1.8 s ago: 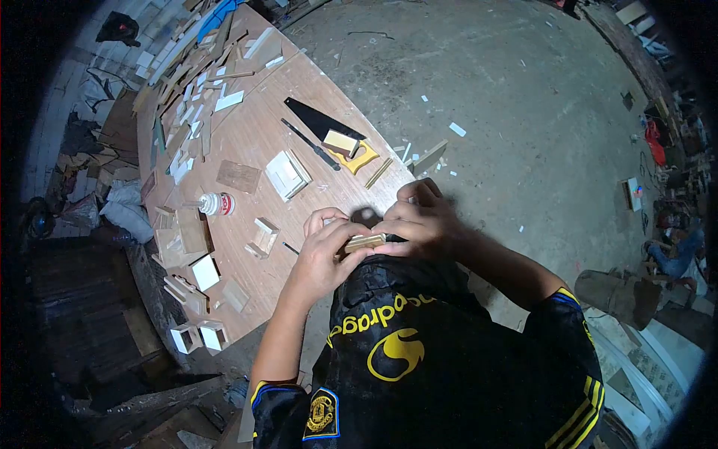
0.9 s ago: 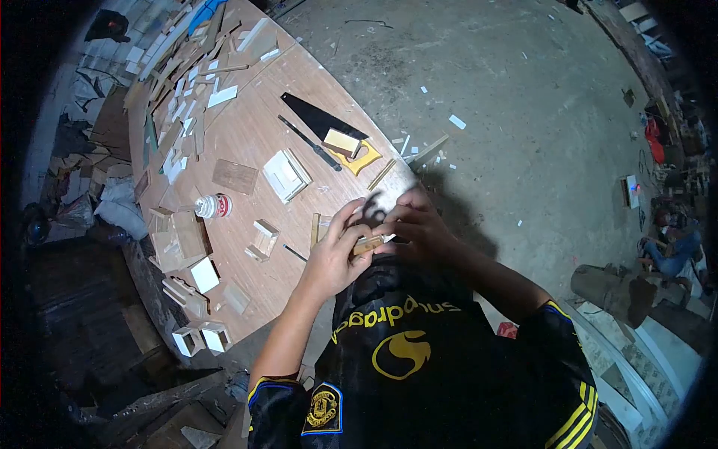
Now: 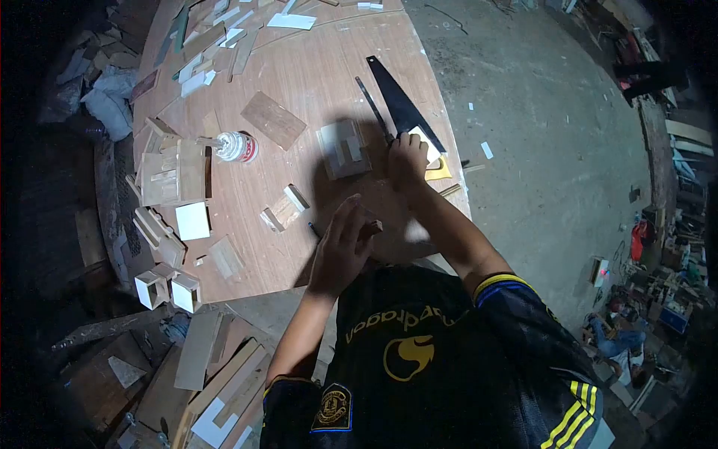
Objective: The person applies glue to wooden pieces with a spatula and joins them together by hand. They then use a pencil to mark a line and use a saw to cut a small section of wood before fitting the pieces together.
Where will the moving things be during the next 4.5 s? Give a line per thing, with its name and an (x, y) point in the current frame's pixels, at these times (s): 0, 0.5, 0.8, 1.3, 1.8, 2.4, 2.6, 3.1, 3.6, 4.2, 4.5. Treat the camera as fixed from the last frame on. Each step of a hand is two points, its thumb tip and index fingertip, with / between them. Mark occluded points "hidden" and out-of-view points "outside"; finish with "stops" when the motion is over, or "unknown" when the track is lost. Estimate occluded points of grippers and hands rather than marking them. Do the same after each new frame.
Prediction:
small stack of wooden strips: (369, 229) (414, 226) (463, 233) (474, 211) (472, 208) stops
long metal file with grey handle: (377, 114) (434, 117) (514, 201) (516, 222) (508, 226) (509, 224) (508, 224) stops
left hand: (370, 241)/(367, 220) (408, 233)/(415, 216) (461, 240)/(467, 228) (476, 217)/(475, 210) (472, 214)/(473, 209) (477, 209)/(478, 204) stops
right hand: (395, 151)/(400, 148) (440, 165)/(446, 160) (509, 240)/(508, 233) (508, 260)/(511, 243) (490, 259)/(502, 234) (490, 258)/(499, 236) (489, 258)/(498, 235) (485, 263)/(496, 236) (488, 260)/(493, 233) (487, 252)/(491, 228) (487, 250)/(491, 227)

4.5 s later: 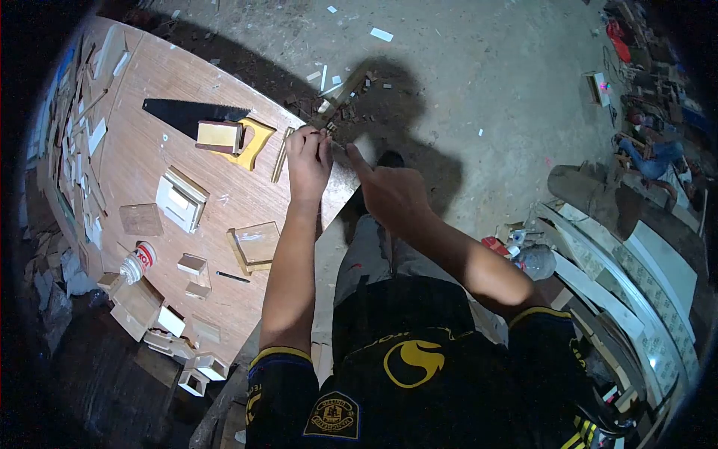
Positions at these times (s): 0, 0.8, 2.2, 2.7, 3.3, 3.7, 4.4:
long metal file with grey handle: (339, 145) (343, 145) (338, 135) (345, 139) (346, 141) (338, 136) (318, 132)
right hand: (375, 184)/(356, 150) (380, 185)/(361, 147) (365, 176)/(351, 140) (374, 185)/(361, 145) (376, 185)/(363, 144) (364, 179)/(359, 156) (339, 163)/(347, 152)

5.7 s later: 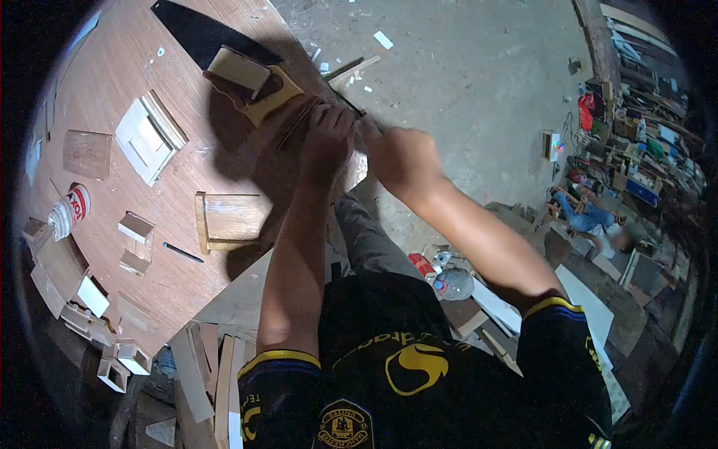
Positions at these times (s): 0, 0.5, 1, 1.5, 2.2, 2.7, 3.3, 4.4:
right hand: (368, 129)/(375, 139) (375, 136)/(366, 117) (379, 143)/(369, 126) (384, 147)/(380, 141) (383, 138)/(370, 123) (376, 139)/(367, 124) (381, 143)/(376, 134) (388, 145)/(389, 147)

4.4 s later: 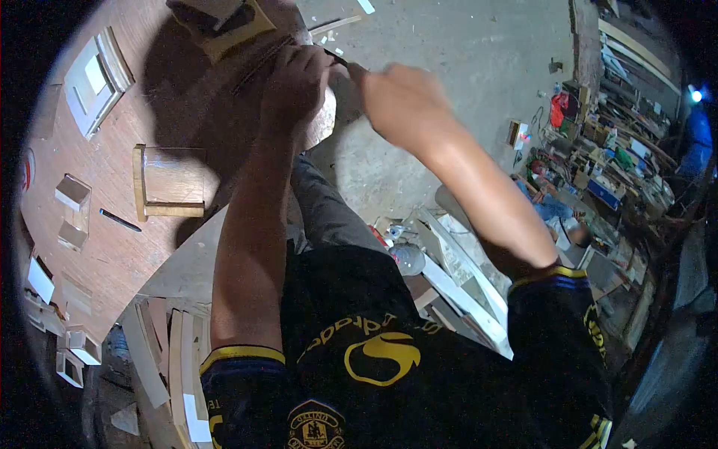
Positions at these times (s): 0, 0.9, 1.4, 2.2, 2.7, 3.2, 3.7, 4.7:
long metal file with grey handle: (342, 62) (337, 60) (332, 55) (335, 49) (337, 51) (345, 57) (346, 57) (336, 54)
left hand: (328, 67)/(323, 59) (329, 68)/(325, 59) (327, 74)/(329, 60) (314, 74)/(328, 52) stops
right hand: (369, 94)/(369, 99) (363, 97)/(363, 101) (355, 81)/(342, 63) (368, 90)/(349, 58) (362, 82)/(355, 70) (368, 92)/(356, 73) (363, 84)/(350, 71) (359, 78)/(349, 69)

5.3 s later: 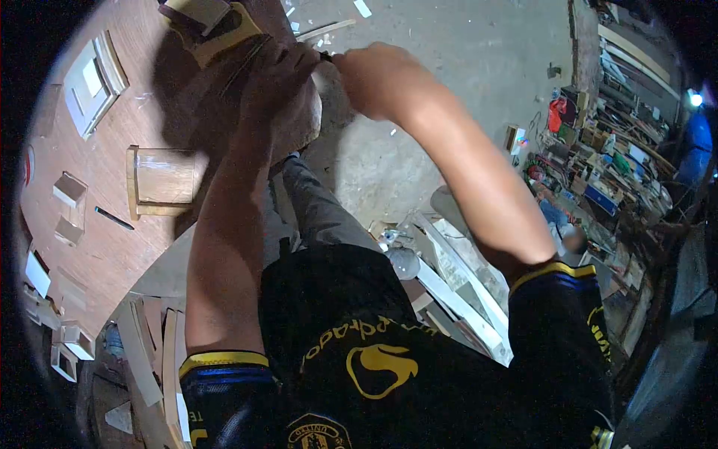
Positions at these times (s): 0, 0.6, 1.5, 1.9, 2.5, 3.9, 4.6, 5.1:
right hand: (356, 78)/(347, 73) (355, 83)/(350, 81) (341, 79)/(334, 70) (353, 85)/(344, 79) (338, 78)/(339, 78) (364, 101)/(342, 64) (354, 114)/(339, 76) (348, 122)/(348, 79)

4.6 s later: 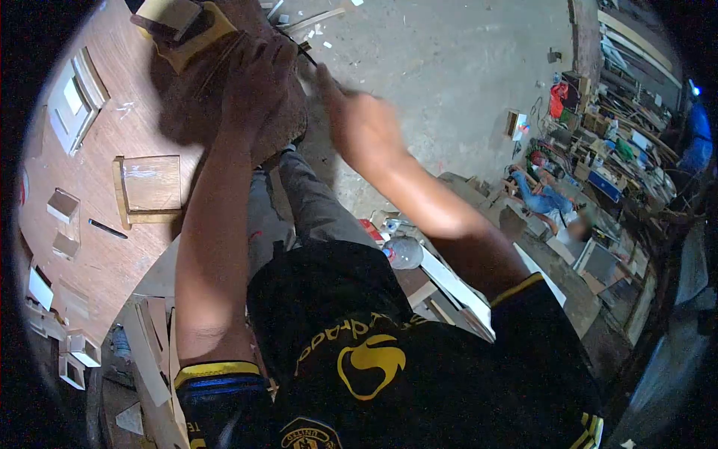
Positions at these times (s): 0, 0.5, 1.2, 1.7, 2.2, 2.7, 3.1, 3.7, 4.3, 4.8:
small stack of wooden strips: (302, 48) (300, 50) (297, 53) (302, 58) (301, 59) (299, 53) (303, 61) stops
long metal file with grey handle: (310, 59) (316, 62) (312, 75) (315, 78) (317, 79) (314, 79) (334, 84) (343, 79) (318, 73) (320, 75)
left hand: (286, 65)/(292, 42) (286, 63)/(290, 48) (290, 65)/(291, 47) (296, 72)/(299, 52) (294, 70)/(295, 52) (292, 72)/(290, 54) (288, 53)/(284, 38) (283, 45)/(276, 29) (281, 36)/(280, 32) (284, 39)/(279, 40)
right hand: (339, 106)/(321, 67) (333, 115)/(330, 69) (322, 113)/(329, 68) (325, 118)/(332, 74) (334, 119)/(338, 96) (331, 121)/(332, 80) (343, 149)/(343, 102) (362, 142)/(354, 98) (332, 118)/(330, 76) (339, 130)/(330, 83)

